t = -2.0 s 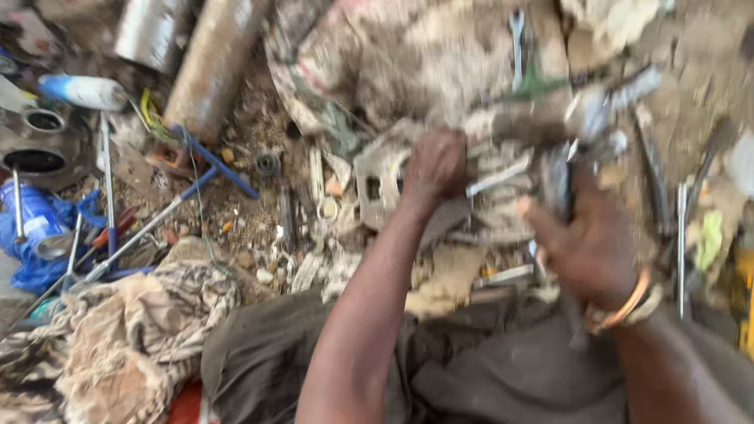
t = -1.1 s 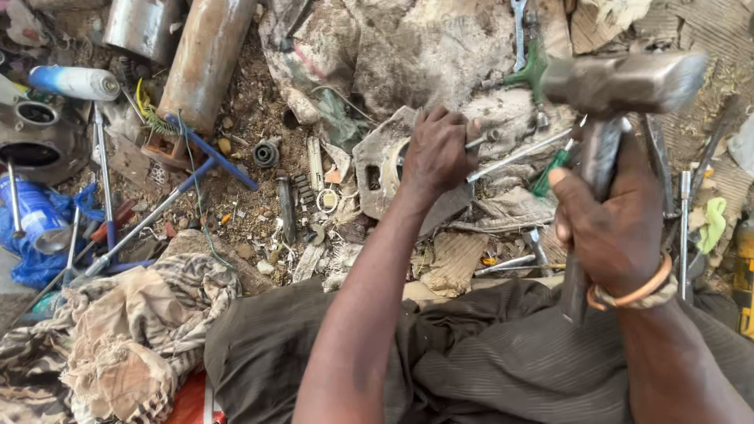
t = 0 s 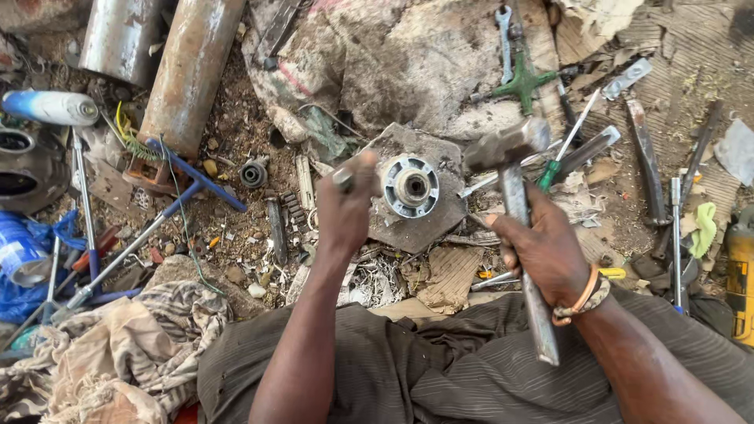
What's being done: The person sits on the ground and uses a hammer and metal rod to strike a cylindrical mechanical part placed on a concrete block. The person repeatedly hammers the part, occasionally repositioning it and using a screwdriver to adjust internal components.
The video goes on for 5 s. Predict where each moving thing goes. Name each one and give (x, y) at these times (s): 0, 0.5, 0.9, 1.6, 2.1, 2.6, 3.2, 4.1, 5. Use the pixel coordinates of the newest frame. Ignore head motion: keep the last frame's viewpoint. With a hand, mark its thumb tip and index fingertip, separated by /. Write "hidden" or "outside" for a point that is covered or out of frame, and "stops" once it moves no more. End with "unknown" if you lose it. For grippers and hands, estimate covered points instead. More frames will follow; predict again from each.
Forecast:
metal-handled sledge hammer: (516, 206) (478, 267) (455, 293) stops
white round finned mechanical part: (410, 186) (417, 187) (453, 199) (526, 254) (519, 250) (507, 237) (509, 235) (525, 221) (447, 152)
thin metal rod: (343, 180) (390, 173) (371, 218) (415, 231) (421, 243) (416, 228) (433, 251) (275, 201) (275, 201)
left hand: (368, 159)/(372, 190) (413, 177)/(394, 177) (467, 221)/(463, 207) (467, 231)/(465, 217) (486, 244)/(474, 226) (468, 223)/(461, 204) (492, 284)/(487, 207) (474, 277)/(453, 182) (444, 184)/(426, 170)
right hand: (492, 221)/(498, 191) (464, 282)/(460, 262) (513, 215)/(480, 204) (614, 199)/(505, 182) (591, 191)/(494, 192) (579, 192)/(500, 197) (582, 192)/(497, 191) (583, 189)/(515, 177) (466, 241)/(461, 232)

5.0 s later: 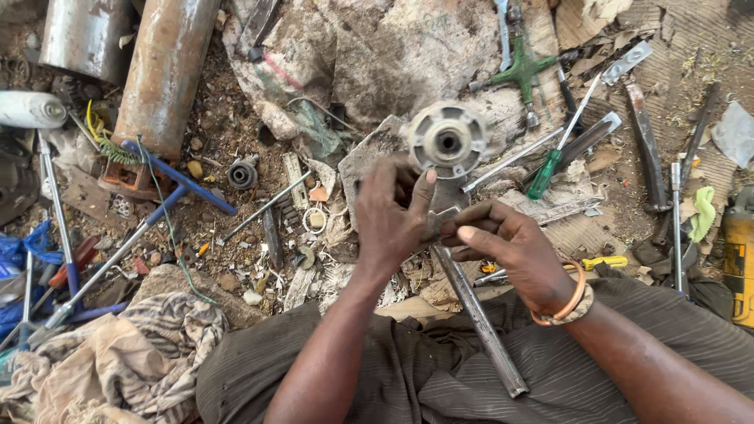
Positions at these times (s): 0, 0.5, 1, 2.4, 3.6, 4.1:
metal-handled sledge hammer: (462, 289) (462, 289) (462, 289) (575, 237) (581, 202) (611, 182)
white round finned mechanical part: (445, 144) (415, 122) (339, 164) (384, 144) (401, 145) (401, 141)
left hand: (440, 176)/(420, 163) (436, 142)/(399, 96) (318, 158)/(306, 162) (349, 133)/(360, 121) (355, 130)/(372, 130) (358, 126)/(375, 130)
right hand: (465, 235)/(459, 225) (443, 221)/(444, 214) (446, 198)/(459, 197) (516, 192)/(497, 175) (506, 173)/(508, 164) (562, 173)/(561, 162)

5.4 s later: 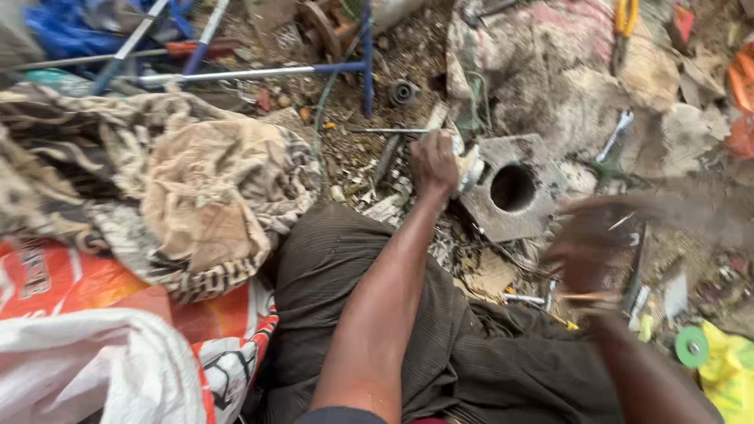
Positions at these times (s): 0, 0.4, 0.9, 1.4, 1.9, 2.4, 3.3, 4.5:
metal-handled sledge hammer: (660, 212) (671, 217) (564, 204) (527, 265) (493, 218) (668, 217) (696, 283) (696, 245)
white round finned mechanical part: (464, 165) (459, 166) (449, 164) (451, 164) (442, 171) (459, 170) (454, 165) (446, 169)
left hand: (445, 137)/(445, 141) (439, 133)/(440, 145) (431, 136)/(434, 156) (437, 137)/(436, 150) (428, 139)/(429, 146) (433, 133)/(441, 160) (424, 129)/(438, 157) (430, 141)/(429, 148)
right hand: (541, 224)/(554, 221) (608, 241)/(608, 249) (530, 226)/(537, 226) (508, 276)/(511, 282) (490, 228)/(493, 243) (544, 231)/(545, 240) (648, 230)/(640, 228) (597, 227)/(602, 231)

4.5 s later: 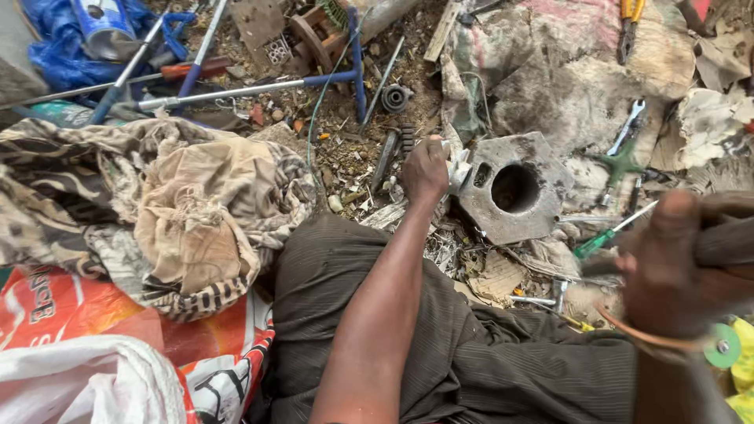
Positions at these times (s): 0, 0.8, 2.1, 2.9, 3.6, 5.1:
metal-handled sledge hammer: (719, 245) (494, 227) (539, 229) (517, 282) stops
white round finned mechanical part: (455, 167) (443, 167) (442, 169) (438, 175) (435, 181) (427, 204)
left hand: (436, 140)/(436, 146) (423, 139)/(428, 148) (420, 144)/(423, 141) (420, 148)/(415, 145) (414, 157)/(414, 166) (407, 177)/(405, 191)
right hand: (611, 226)/(616, 230) (481, 244)/(489, 250) (515, 237)/(511, 255) (453, 200)/(459, 189) (480, 203)/(485, 204) (439, 159)/(445, 166)

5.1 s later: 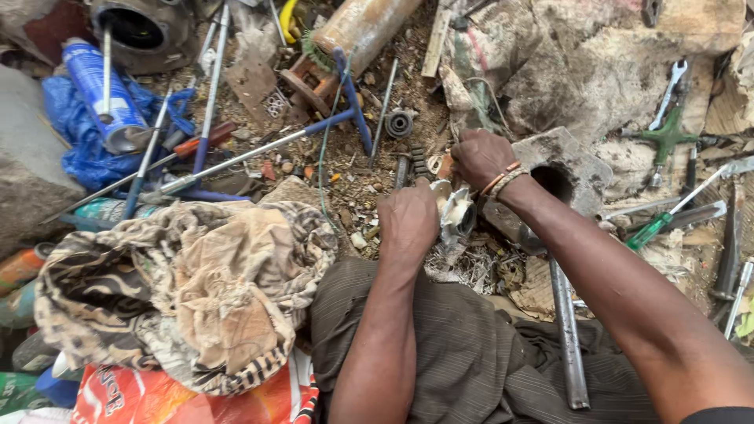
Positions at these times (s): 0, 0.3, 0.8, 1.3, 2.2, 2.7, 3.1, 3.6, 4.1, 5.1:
metal-handled sledge hammer: (561, 294) (561, 294) (561, 294) (561, 294) (561, 294) (561, 294) (561, 294) (549, 291) (524, 325) (541, 332)
white round finned mechanical part: (454, 212) (457, 201) (459, 195) (464, 198) (486, 183) (491, 191) (535, 187) (515, 187) (559, 197) (570, 192)
left hand: (428, 188)/(429, 201) (440, 185)/(437, 182) (442, 177)/(443, 181) (451, 169)/(434, 153) (426, 150)/(421, 163) (433, 156)/(428, 167) (460, 164)/(456, 167) (445, 181)/(443, 181) (480, 204)/(466, 209) (500, 224)/(502, 154)
right hand: (460, 159)/(468, 164) (511, 138)/(500, 146) unknown

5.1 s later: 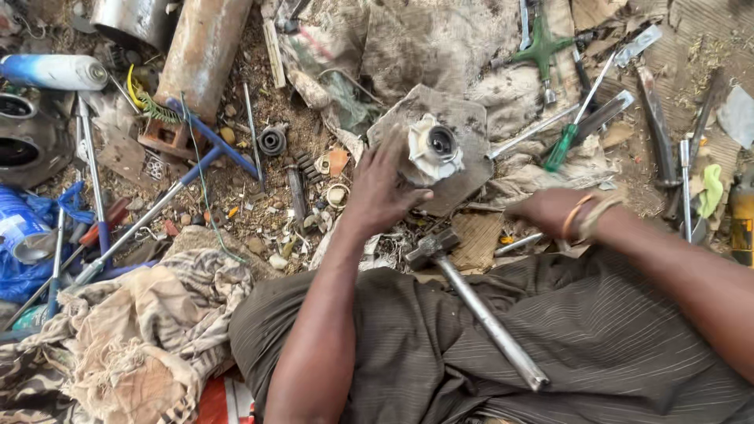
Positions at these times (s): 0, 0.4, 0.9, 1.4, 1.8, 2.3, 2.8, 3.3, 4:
yellow-handled screwdriver: hidden hidden (533, 193) (534, 194) (523, 196) (523, 237) (653, 147) (663, 205) (663, 205)
thick dark steel punch: (297, 194) (297, 194) (297, 194) (297, 194) (297, 194) (297, 194) hidden hidden (364, 126)
left hand: (424, 195)/(398, 129) (442, 195)/(399, 123) (459, 184)/(412, 117) (463, 178)/(416, 115) (468, 180)/(417, 119) (461, 176)/(418, 108) (332, 156)/(338, 149) (293, 170)/(277, 168) (360, 113)/(357, 103)
right hand: (527, 221)/(513, 216) (513, 191)/(510, 181) (561, 220)/(552, 193) (566, 224)/(547, 189) (563, 248)/(536, 193) (539, 268)/(543, 216) (617, 229)/(636, 204) (471, 289)/(475, 262) (455, 156)/(455, 165)

